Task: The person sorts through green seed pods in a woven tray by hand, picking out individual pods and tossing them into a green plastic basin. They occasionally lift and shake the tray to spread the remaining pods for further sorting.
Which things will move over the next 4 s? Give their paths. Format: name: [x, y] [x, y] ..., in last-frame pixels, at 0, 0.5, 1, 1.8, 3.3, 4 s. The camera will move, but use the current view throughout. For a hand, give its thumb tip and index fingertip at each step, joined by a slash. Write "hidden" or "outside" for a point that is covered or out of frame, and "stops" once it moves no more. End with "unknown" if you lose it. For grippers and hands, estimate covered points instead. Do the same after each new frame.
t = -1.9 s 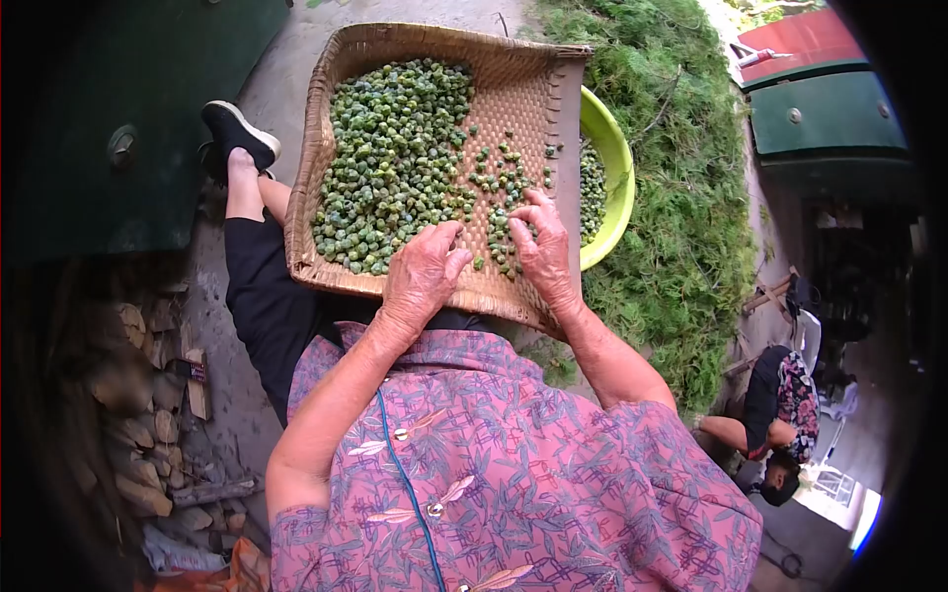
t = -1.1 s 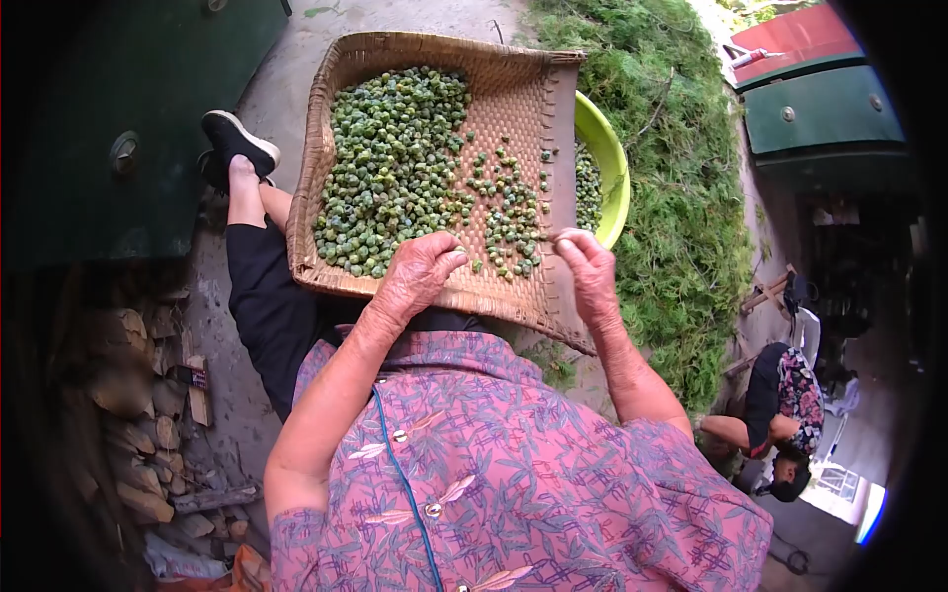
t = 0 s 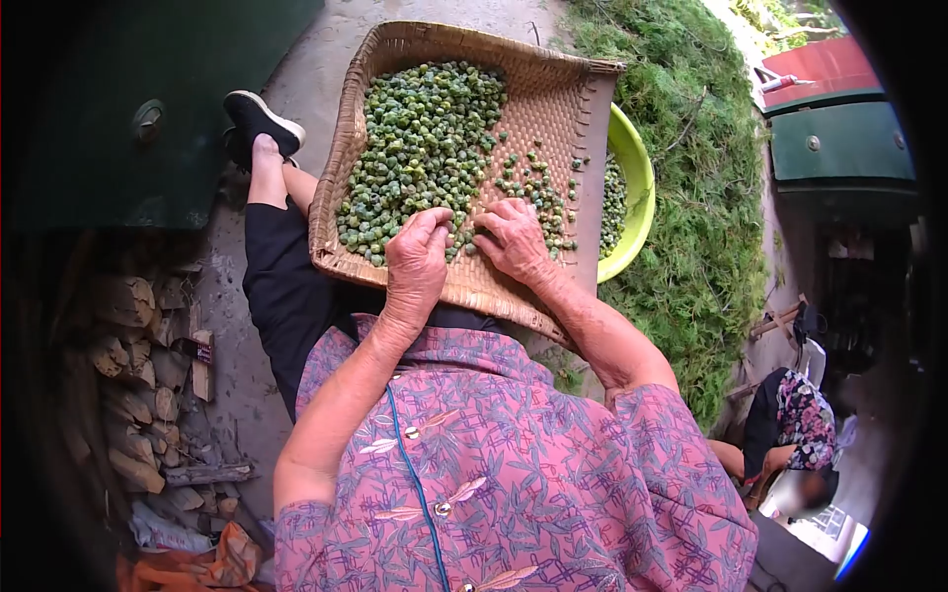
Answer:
left hand: [442, 227]/[451, 212] [445, 231]/[449, 218] [443, 232]/[448, 217] [360, 209]/[354, 174] [377, 217]/[362, 198] [378, 217]/[361, 199]
right hand: [480, 238]/[481, 222] [491, 185]/[497, 170] [494, 173]/[498, 169] [652, 286]/[651, 277] [518, 172]/[522, 168] [476, 189]/[476, 183]

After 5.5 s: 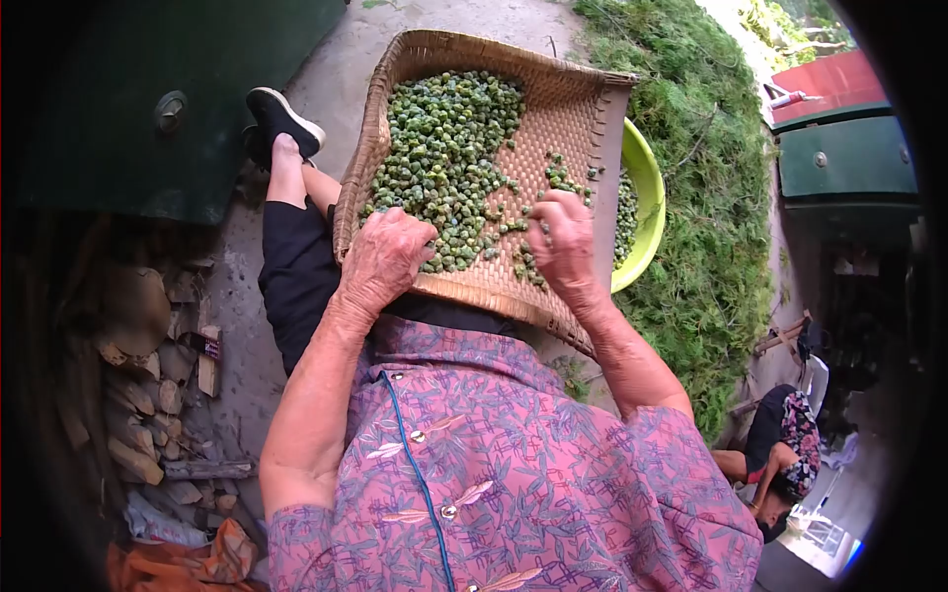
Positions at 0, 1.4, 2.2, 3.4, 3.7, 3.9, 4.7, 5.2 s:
left hand: [429, 250]/[425, 244] [423, 251]/[419, 237] [420, 249]/[418, 234] [422, 236]/[422, 227] [420, 245]/[431, 240] [421, 254]/[432, 244] [417, 230]/[412, 208] [424, 224]/[415, 196]
right hand: [536, 222]/[538, 217] [675, 254]/[672, 243] [481, 176]/[488, 168] [453, 220]/[452, 217] [648, 241]/[644, 233] [660, 277]/[657, 268] [437, 176]/[438, 173] [418, 212]/[414, 211]

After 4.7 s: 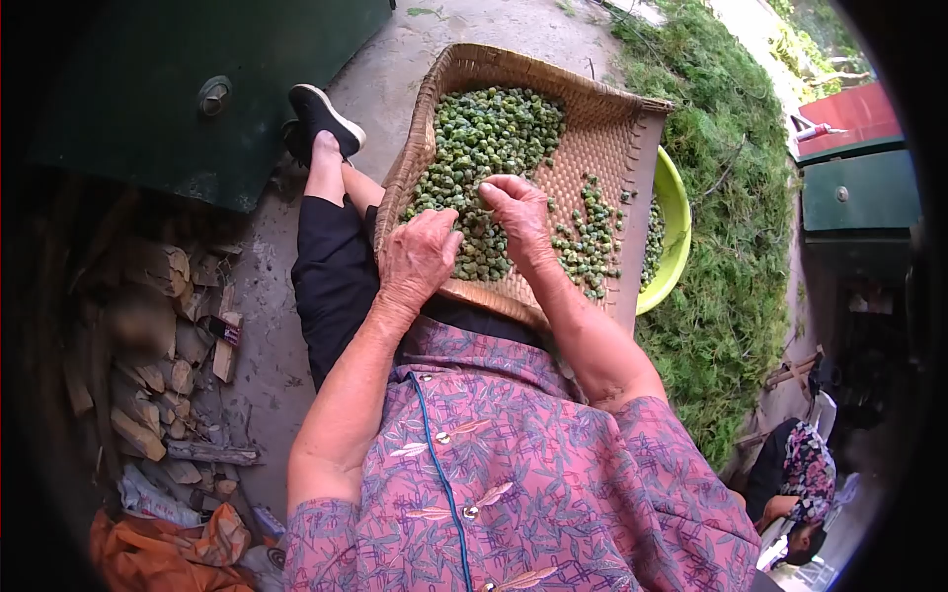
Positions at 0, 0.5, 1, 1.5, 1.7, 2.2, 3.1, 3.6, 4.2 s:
left hand: [458, 237]/[455, 215] [466, 232]/[461, 204] [458, 242]/[461, 228] [462, 249]/[463, 240] [461, 249]/[458, 240] stops
right hand: [481, 187]/[481, 184] [461, 220]/[457, 219] [581, 227]/[579, 224] [643, 249]/[645, 243] [544, 203]/[543, 195] [549, 286]/[550, 270] [561, 231]/[558, 218] [572, 226]/[570, 214] [530, 234]/[535, 220]

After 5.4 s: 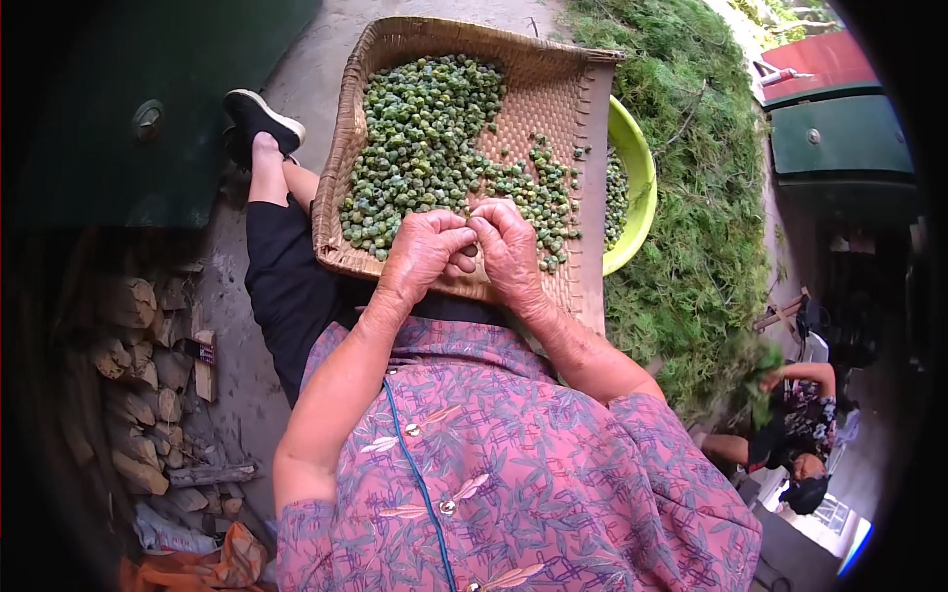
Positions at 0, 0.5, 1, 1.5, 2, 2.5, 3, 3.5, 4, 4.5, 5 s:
left hand: [472, 229]/[474, 233] [467, 261]/[475, 245] [471, 265]/[475, 249] [477, 266]/[476, 250] [476, 268]/[473, 253] [478, 269]/[474, 254] [479, 267]/[474, 254] [460, 254]/[456, 243] [421, 241]/[418, 232] [422, 241]/[417, 240] [422, 238]/[417, 244]
right hand: [477, 220]/[475, 221] [643, 244]/[641, 244] [603, 230]/[606, 215] [490, 249]/[491, 225] [527, 221]/[528, 209] [520, 246]/[522, 240] [476, 180]/[483, 155] [520, 220]/[517, 211] [461, 226]/[459, 198] [525, 203]/[521, 192] [472, 196]/[471, 181]

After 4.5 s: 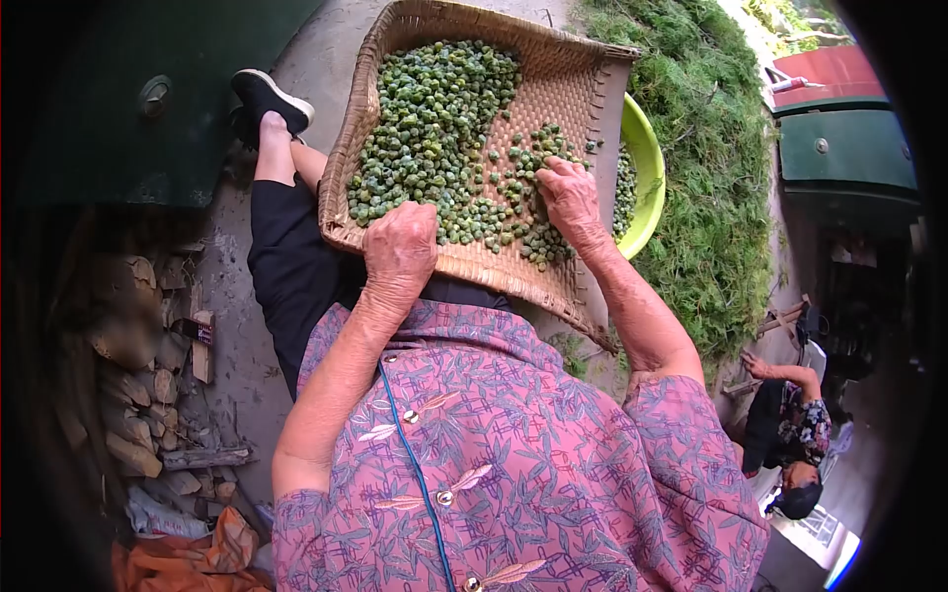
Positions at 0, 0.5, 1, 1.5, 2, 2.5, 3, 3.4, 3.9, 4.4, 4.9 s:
right hand: [536, 191]/[533, 180] [483, 181]/[483, 166] [487, 172]/[488, 160] [471, 178]/[473, 166] [484, 173]/[486, 164] [511, 160]/[515, 148] [469, 176]/[477, 167] [478, 171]/[480, 168] [670, 236]/[671, 239] [574, 200]/[576, 193] [545, 179]/[549, 174]

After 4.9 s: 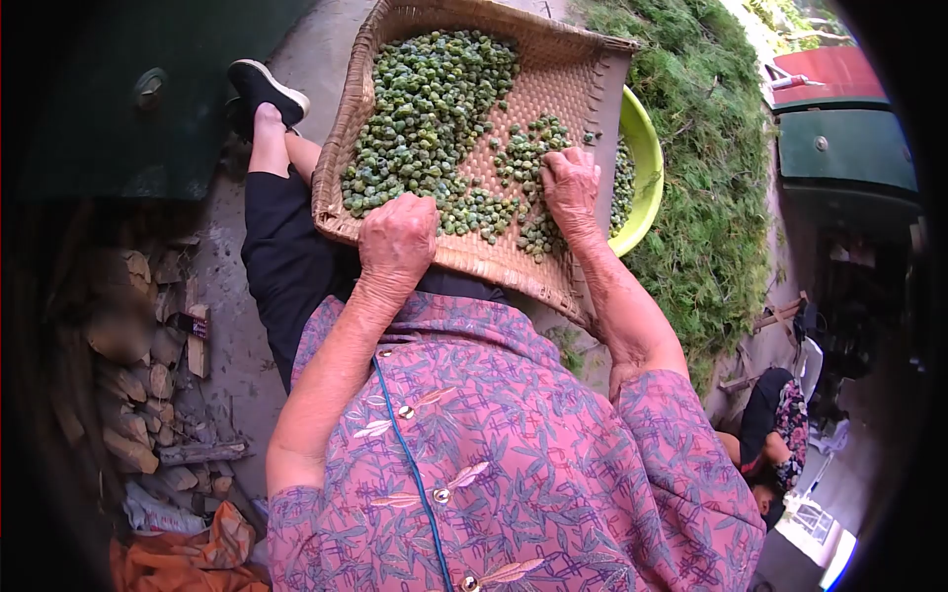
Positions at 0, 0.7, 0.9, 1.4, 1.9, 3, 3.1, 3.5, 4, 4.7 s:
right hand: [542, 170]/[546, 165] [549, 210]/[552, 209] [548, 207]/[545, 203] [555, 211]/[543, 205] [551, 209]/[548, 204] [553, 202]/[557, 199] [550, 209]/[552, 206] [552, 211]/[550, 207] [551, 206]/[550, 204] [652, 277]/[652, 261]

